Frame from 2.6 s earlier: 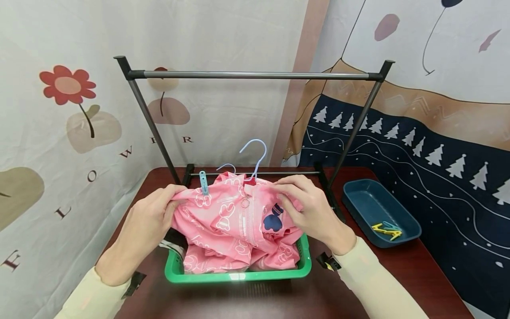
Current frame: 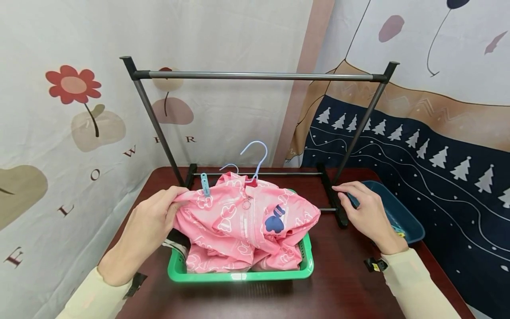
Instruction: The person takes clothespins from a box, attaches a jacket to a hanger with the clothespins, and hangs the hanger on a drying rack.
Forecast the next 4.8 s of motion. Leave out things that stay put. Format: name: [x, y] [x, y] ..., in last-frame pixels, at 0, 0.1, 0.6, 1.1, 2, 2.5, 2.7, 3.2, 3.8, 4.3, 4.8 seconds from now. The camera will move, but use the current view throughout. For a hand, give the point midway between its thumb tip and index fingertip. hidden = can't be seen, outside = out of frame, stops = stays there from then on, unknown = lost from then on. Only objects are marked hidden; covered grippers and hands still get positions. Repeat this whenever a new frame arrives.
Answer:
right hand: [331, 192] [334, 192] [345, 192] [355, 195] [366, 212] [368, 221] [370, 224] [372, 229] stops

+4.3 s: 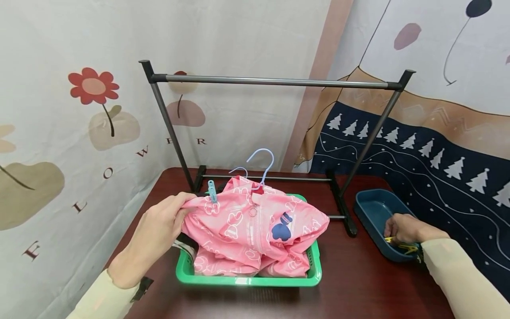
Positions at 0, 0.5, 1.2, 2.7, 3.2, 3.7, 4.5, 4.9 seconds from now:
yellow clothespin: [390, 240] [390, 238] [388, 232] [386, 209] [379, 206] [369, 203] [354, 207] [349, 207]
right hand: [384, 240] [385, 240] [385, 233] [382, 212] [373, 207] [365, 205] [352, 207] [347, 206]

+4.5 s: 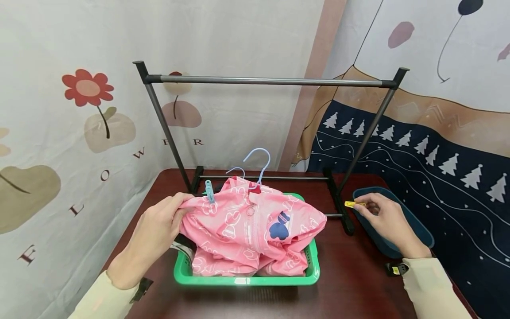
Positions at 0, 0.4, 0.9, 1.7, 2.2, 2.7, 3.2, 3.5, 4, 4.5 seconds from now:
yellow clothespin: [351, 205] [346, 205] [337, 200] [329, 194] [323, 192] [318, 194] [312, 195] [309, 197] [303, 199] [300, 200]
right hand: [349, 206] [345, 204] [335, 199] [326, 193] [321, 190] [317, 190] [313, 189] [310, 190] [303, 193] [298, 194]

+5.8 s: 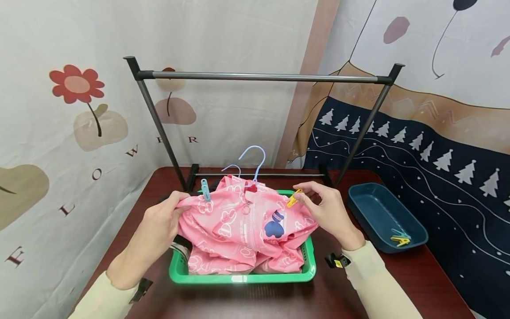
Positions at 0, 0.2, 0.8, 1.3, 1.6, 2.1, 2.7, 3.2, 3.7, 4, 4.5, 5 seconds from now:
yellow clothespin: [295, 198] [295, 198] [296, 198] [297, 197] [297, 198] [296, 197] [297, 197] [296, 198] [297, 198] [297, 198] [300, 196] [305, 189]
left hand: [182, 206] [182, 207] [182, 207] [182, 207] [182, 207] [181, 207] [182, 207] [182, 208] [182, 207] [182, 207] [181, 205] [177, 197]
right hand: [289, 192] [288, 192] [292, 196] [293, 204] [293, 206] [291, 208] [290, 210] [289, 210] [289, 210] [289, 209] [292, 207] [295, 201]

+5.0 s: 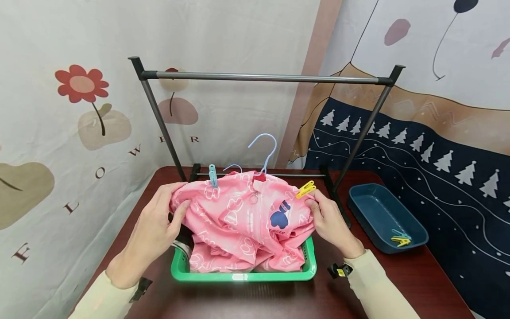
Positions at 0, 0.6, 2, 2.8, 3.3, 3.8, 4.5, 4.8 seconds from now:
pink jacket on a light blue hanger: [246, 219] [250, 211] [265, 195] stops
yellow clothespin: [306, 189] [311, 181] [319, 169] [317, 172] stops
left hand: [180, 196] [177, 191] [239, 223] [263, 239] [267, 242] [259, 242] [259, 239] [264, 255]
right hand: [297, 201] [301, 194] [308, 183] [306, 186] stops

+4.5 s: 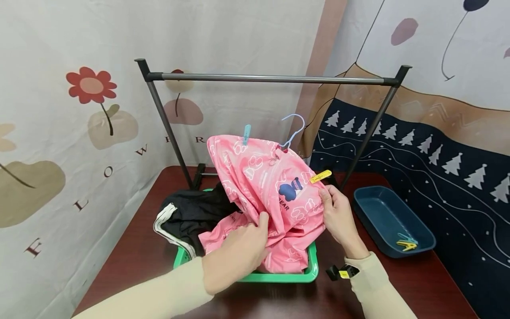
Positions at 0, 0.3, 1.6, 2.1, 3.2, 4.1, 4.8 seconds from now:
pink jacket on a light blue hanger: [269, 198] [268, 199] [265, 203] [270, 195] [301, 175] [329, 171] [327, 172]
yellow clothespin: [321, 177] [319, 176] [318, 180] [321, 178] [350, 164] [372, 156] [366, 154]
left hand: [261, 240] [266, 255] [265, 248] [248, 237] [279, 181] [314, 174] [322, 195]
right hand: [310, 191] [309, 190] [308, 194] [311, 191] [338, 180] [360, 172] [356, 168]

